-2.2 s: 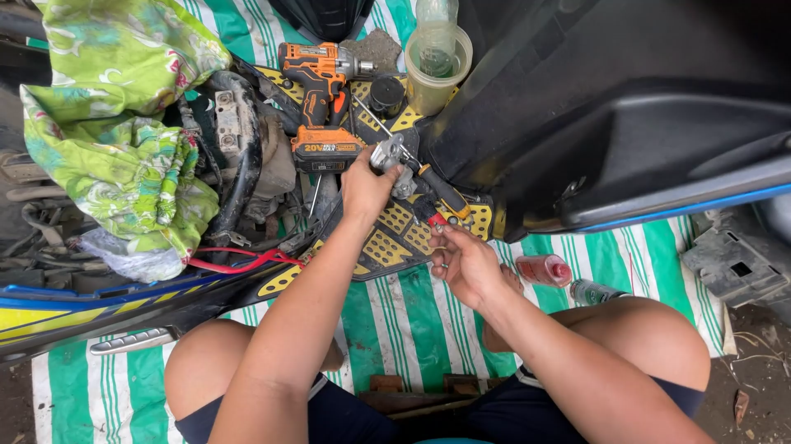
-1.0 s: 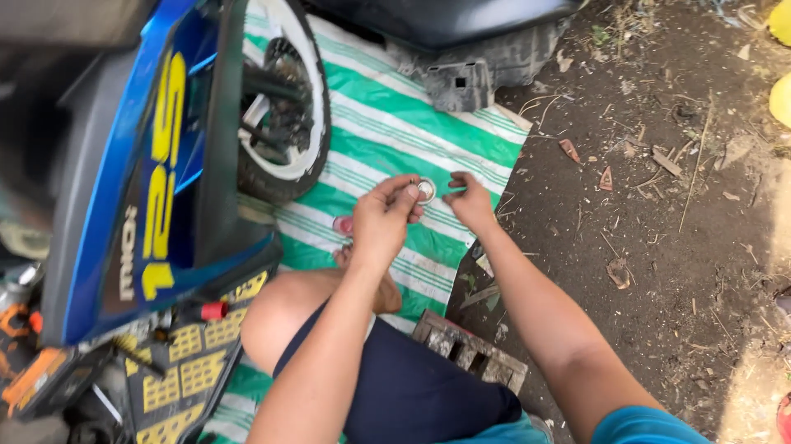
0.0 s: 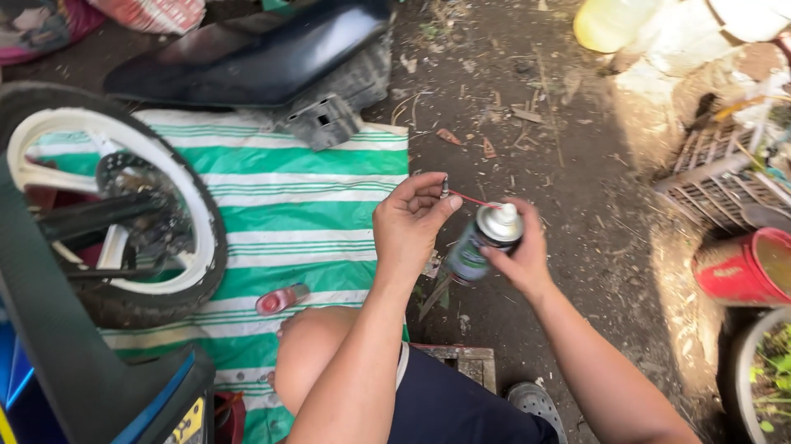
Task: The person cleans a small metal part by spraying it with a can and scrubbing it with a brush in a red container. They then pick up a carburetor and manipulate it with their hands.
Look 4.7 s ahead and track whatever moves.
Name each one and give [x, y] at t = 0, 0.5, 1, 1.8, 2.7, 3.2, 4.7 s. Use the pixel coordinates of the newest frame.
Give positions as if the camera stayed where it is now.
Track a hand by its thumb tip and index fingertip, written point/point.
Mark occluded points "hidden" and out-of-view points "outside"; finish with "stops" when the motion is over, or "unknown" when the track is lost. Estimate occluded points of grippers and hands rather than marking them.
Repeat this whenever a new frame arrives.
small metal part: [445, 187] [516, 173] [499, 185] [516, 194] [513, 200] [512, 202] [528, 202]
spray can with red straw: [486, 242] [626, 315] [601, 299] [600, 290] [587, 285] [578, 287] [595, 290]
left hand: [457, 200]/[442, 176] [512, 182]/[517, 165] [495, 194]/[499, 181] [513, 200]/[518, 189] [519, 208]/[520, 192] [517, 210]/[520, 195] [523, 207]/[530, 201]
right hand: [479, 252]/[506, 198] [602, 311]/[671, 254] [578, 291]/[625, 253] [578, 284]/[618, 251] [569, 277]/[603, 248] [562, 280]/[594, 253] [576, 282]/[615, 255]

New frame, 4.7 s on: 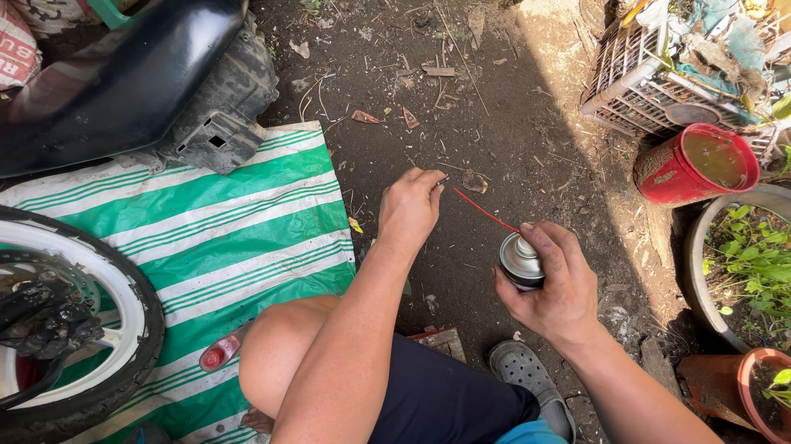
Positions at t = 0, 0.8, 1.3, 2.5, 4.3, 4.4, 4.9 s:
small metal part: [441, 180] [434, 183] [435, 183] [436, 183] [180, 215] [107, 321] outside
spray can with red straw: [523, 260] [515, 256] [518, 256] [520, 257] [288, 256] stops
left hand: [437, 187]/[442, 178] [438, 190]/[435, 176] [440, 193]/[436, 175] [438, 187]/[440, 177] [189, 250]/[188, 242] [107, 339]/[98, 312] outside
right hand: [496, 264]/[524, 229] [490, 260]/[515, 226] [493, 262]/[519, 225] [496, 262]/[523, 225] [294, 267]/[281, 224] [287, 266]/[277, 215] outside

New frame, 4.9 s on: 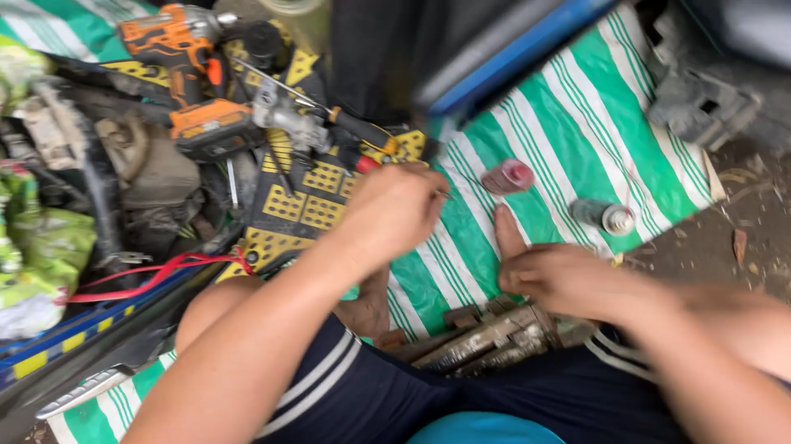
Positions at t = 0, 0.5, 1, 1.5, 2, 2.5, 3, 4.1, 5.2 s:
small metal part: [442, 194] [413, 197] [386, 201] [405, 255] [414, 252] [417, 241] [433, 243] stops
orange-handled brush: hidden hidden [408, 204] [435, 223] [427, 235] [426, 224] [417, 221] [415, 219] [423, 220]
red oval container: [439, 204] [434, 210] [431, 214] [436, 243] stops
left hand: [435, 200]/[442, 196] [399, 200]/[401, 220] [379, 206]/[381, 211] [398, 260]/[408, 255] [421, 252]/[426, 247] [415, 243]/[419, 240] [428, 246]/[436, 238] stops
right hand: [510, 291]/[497, 285] [382, 233]/[374, 219] [425, 273]/[425, 248] [464, 267]/[464, 256] [456, 252]/[455, 239] [469, 249]/[462, 239] [474, 261]/[465, 250] [469, 254]/[459, 247] [464, 259]/[455, 251]

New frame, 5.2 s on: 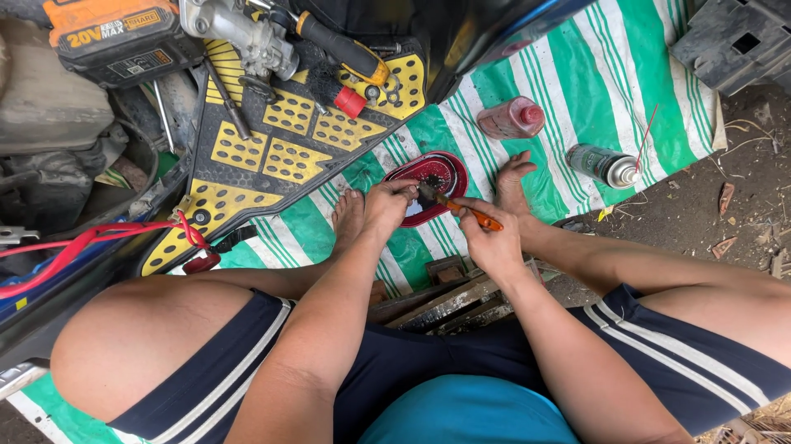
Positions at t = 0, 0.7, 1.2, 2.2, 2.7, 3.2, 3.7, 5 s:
orange-handled brush: [460, 208] [454, 211] [455, 212] [449, 213] [447, 213] [449, 212] [443, 218] [454, 213]
left hand: [415, 190]/[420, 184] [416, 189]/[423, 182] [415, 186]/[420, 182] [410, 179]/[415, 182] stops
right hand: [461, 213]/[451, 203] [458, 220]/[446, 210] [456, 216]/[446, 206] [450, 218]/[440, 210] [446, 218]/[437, 209] [449, 218]/[440, 209] [444, 223]/[434, 214] [453, 215]/[442, 204]

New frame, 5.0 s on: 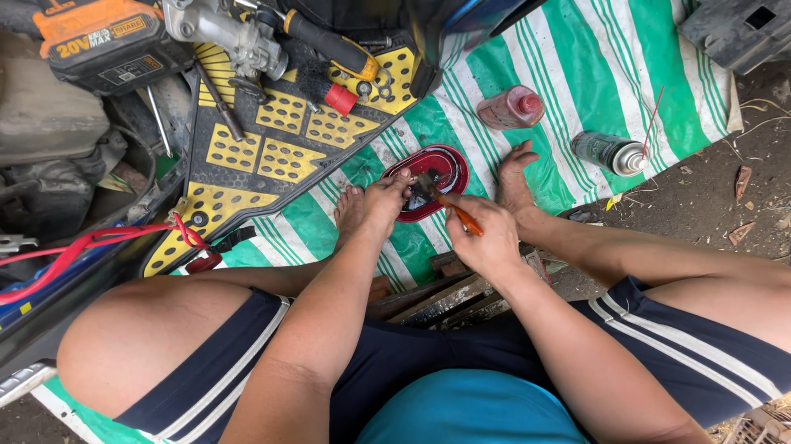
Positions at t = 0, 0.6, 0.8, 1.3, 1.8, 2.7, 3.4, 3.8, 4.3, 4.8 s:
left hand: [409, 170]/[413, 186] [410, 169]/[415, 184] [413, 170]/[415, 181] [414, 175]/[417, 171] [419, 179]/[418, 171] [418, 184]/[407, 178] [414, 177]/[416, 173] [418, 175]/[419, 176] [412, 167]/[404, 179] [405, 165]/[408, 177]

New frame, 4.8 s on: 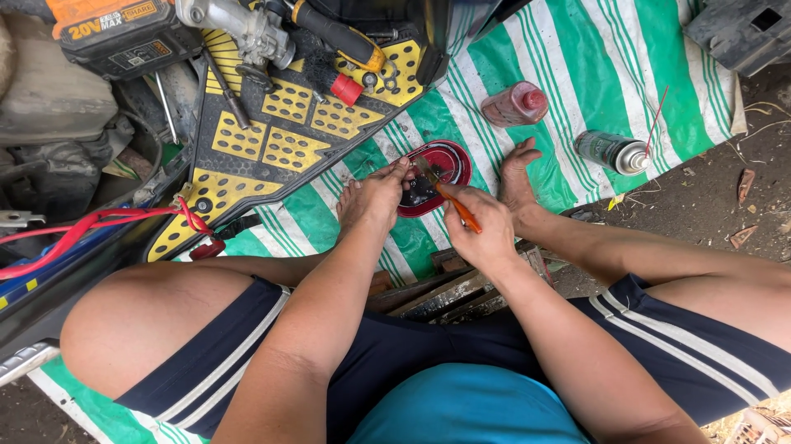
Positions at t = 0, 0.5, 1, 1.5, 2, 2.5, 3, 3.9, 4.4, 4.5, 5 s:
small metal part: [409, 169] [411, 167] [409, 165] [409, 166] [407, 170] [410, 168] [410, 168] [417, 168] [421, 169] stops
left hand: [408, 158]/[411, 171] [409, 154]/[413, 168] [409, 153]/[412, 165] [406, 153]/[412, 168] [405, 157]/[409, 171] [408, 156]/[412, 171] [410, 156]/[414, 170] [415, 167]/[415, 159] [423, 174]/[425, 159] [424, 178]/[423, 160] [422, 182]/[430, 161]

